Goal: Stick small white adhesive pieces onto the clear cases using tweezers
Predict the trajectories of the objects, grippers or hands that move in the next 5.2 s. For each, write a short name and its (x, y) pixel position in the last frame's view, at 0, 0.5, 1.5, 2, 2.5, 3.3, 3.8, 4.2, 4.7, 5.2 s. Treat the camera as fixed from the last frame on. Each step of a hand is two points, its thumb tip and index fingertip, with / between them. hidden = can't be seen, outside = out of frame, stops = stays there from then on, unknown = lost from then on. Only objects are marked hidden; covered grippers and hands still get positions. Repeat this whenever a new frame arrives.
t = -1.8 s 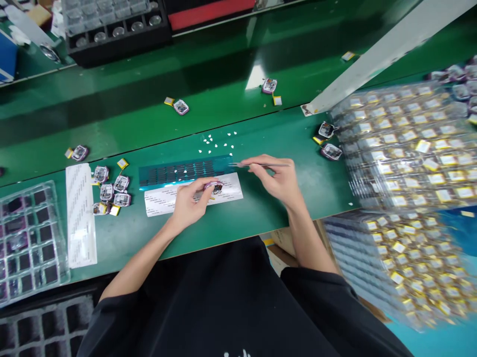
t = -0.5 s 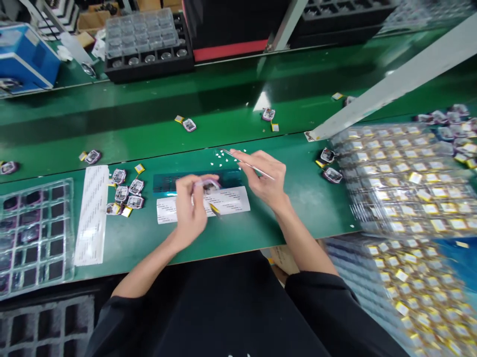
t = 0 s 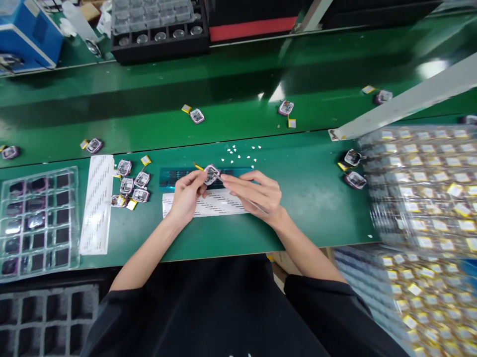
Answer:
metal tweezers: (246, 198) (242, 207) (251, 207) (252, 198) (249, 192) (236, 194) (227, 196) (234, 191) (233, 200) (238, 193)
clear case with yellow battery: (211, 175) (205, 169) (212, 171) (170, 136) (163, 138) (142, 143) stops
clear case with yellow battery: (197, 116) (197, 116) (197, 116) (197, 116) (180, 117) (214, 187) (212, 190) (214, 190) (214, 193) (211, 190)
left hand: (208, 173)/(206, 176) (202, 173)/(194, 180) (210, 172)/(203, 175) (174, 141)/(168, 133) (179, 120)/(179, 112) (220, 190)/(227, 177) (215, 189)/(223, 183) (217, 187)/(223, 184) (227, 189)/(223, 187) (219, 188)/(220, 187)
right hand: (231, 189)/(225, 183) (223, 197)/(211, 194) (225, 194)/(224, 186) (233, 187)/(230, 181) (235, 182)/(225, 176) (226, 185)/(222, 183) (227, 189)/(217, 188) (226, 189)/(220, 186) (234, 187)/(220, 183) (230, 188)/(221, 187)

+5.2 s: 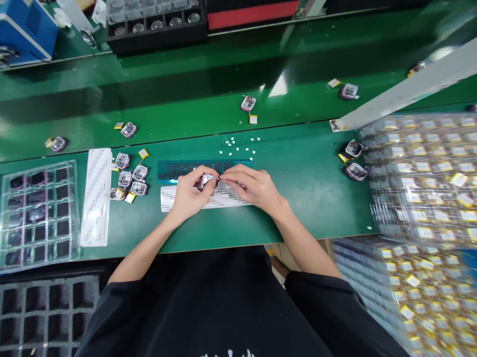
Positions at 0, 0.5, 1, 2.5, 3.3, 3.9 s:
metal tweezers: (236, 184) (231, 197) hidden (226, 202) (277, 169) (276, 182)
clear case with yellow battery: (208, 181) (210, 187) (210, 183) (209, 182) (226, 191) (235, 192)
left hand: (217, 180)/(218, 179) (220, 187)/(217, 185) (215, 184)/(217, 178) (216, 180)/(213, 183) (231, 192)/(229, 190) (232, 193)/(236, 191)
right hand: (227, 180)/(218, 179) (232, 183)/(213, 180) (242, 167)/(223, 157) (224, 189)/(215, 181) (260, 166)/(239, 179) (267, 177)/(256, 184)

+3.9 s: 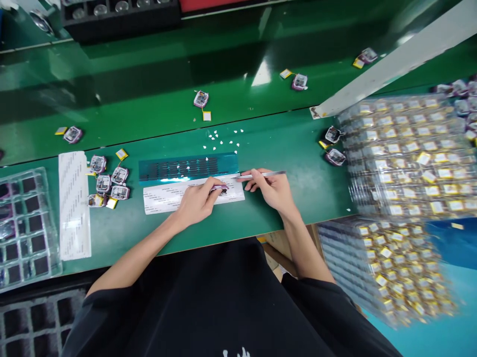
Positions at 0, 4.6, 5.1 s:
clear case with yellow battery: (218, 188) (214, 201) (214, 201)
left hand: (218, 189)/(222, 186) (253, 279)/(266, 270) (278, 241)/(254, 217)
right hand: (250, 170)/(241, 177) (250, 289)/(246, 274) (272, 240)/(263, 213)

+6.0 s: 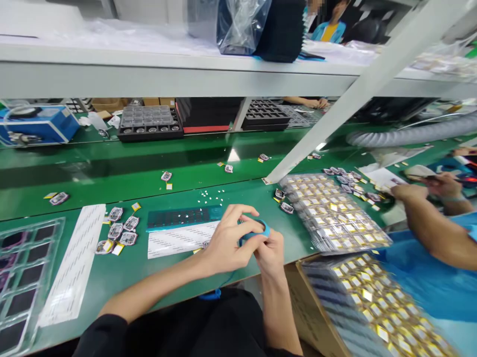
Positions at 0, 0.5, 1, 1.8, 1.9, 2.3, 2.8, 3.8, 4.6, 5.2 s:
metal tweezers: (240, 220) (240, 220) (240, 220) (240, 220) (240, 220) (240, 220) (240, 220) (247, 215) (220, 201) (209, 220)
clear case with yellow battery: (166, 177) (166, 177) (166, 177) (166, 177) (166, 177) (166, 177) (166, 177) (188, 204) (189, 214) (191, 216)
left hand: (261, 233)/(263, 238) (265, 242)/(259, 247) (277, 276)/(277, 281) (262, 251)/(272, 256) (262, 246)/(266, 243) (266, 255)/(263, 248) (256, 246)/(251, 236) (193, 200)/(187, 208) (192, 213)/(194, 216) (194, 217)/(198, 215)
right hand: (245, 229)/(235, 228) (290, 207)/(284, 192) unknown

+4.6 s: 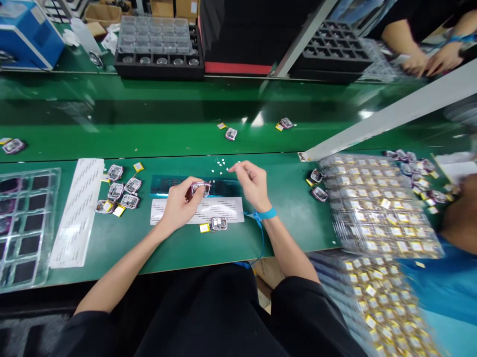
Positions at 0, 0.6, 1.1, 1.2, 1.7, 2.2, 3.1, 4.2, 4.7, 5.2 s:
metal tweezers: (240, 175) (222, 195) (221, 201) (222, 198) (230, 196) (231, 192) hidden hidden (229, 197) (254, 193)
clear case with yellow battery: (200, 189) (202, 192) (199, 192) (200, 190) (205, 196) (204, 194) (205, 196) (201, 195) (203, 199) (220, 208)
left hand: (204, 186)/(205, 189) (205, 191)/(209, 188) (204, 189)/(208, 188) (203, 187)/(207, 187) (211, 192)/(214, 192) (209, 191)/(212, 189) (208, 194)/(208, 188) (205, 196)/(204, 192) (209, 193)/(202, 195) (221, 206)/(222, 204)
right hand: (240, 164)/(233, 174) (210, 194)/(210, 193) (212, 194)/(204, 192) (212, 194)/(204, 191) (217, 189)/(212, 188) (220, 185)/(213, 179) (221, 189)/(209, 186) (217, 194)/(205, 191) (212, 190)/(205, 194) (262, 180)/(231, 199)

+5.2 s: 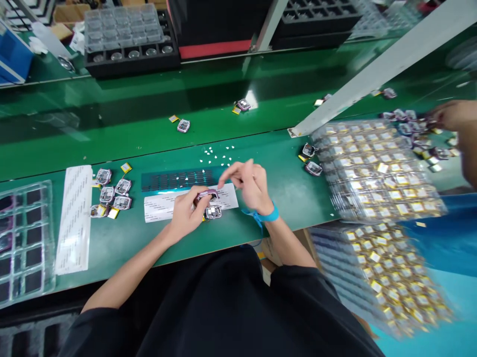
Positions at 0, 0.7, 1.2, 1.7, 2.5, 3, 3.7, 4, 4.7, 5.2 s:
metal tweezers: (237, 177) (254, 183) (255, 182) (246, 185) (241, 186) (258, 179) (245, 179) (244, 180) (240, 170) (212, 201)
clear case with yellow battery: (206, 196) (219, 203) (219, 202) (211, 196) (210, 199) (211, 195) (214, 196) (215, 198) (180, 171) (169, 170)
left hand: (210, 195)/(211, 193) (219, 202)/(226, 197) (218, 201)/(226, 197) (217, 201)/(221, 191) (215, 204)/(221, 191) (212, 195)/(218, 186) (209, 192)/(217, 190) (212, 195)/(220, 192) (183, 172)/(185, 170) (173, 169)/(167, 175)
right hand: (241, 162)/(218, 186) (239, 181)/(237, 186) (242, 180)/(240, 183) (233, 182)/(228, 191) (225, 184)/(220, 193) (240, 174)/(230, 175) (233, 179)/(226, 182) (232, 182)/(225, 182) (218, 166)/(209, 161) (197, 193)/(185, 192)

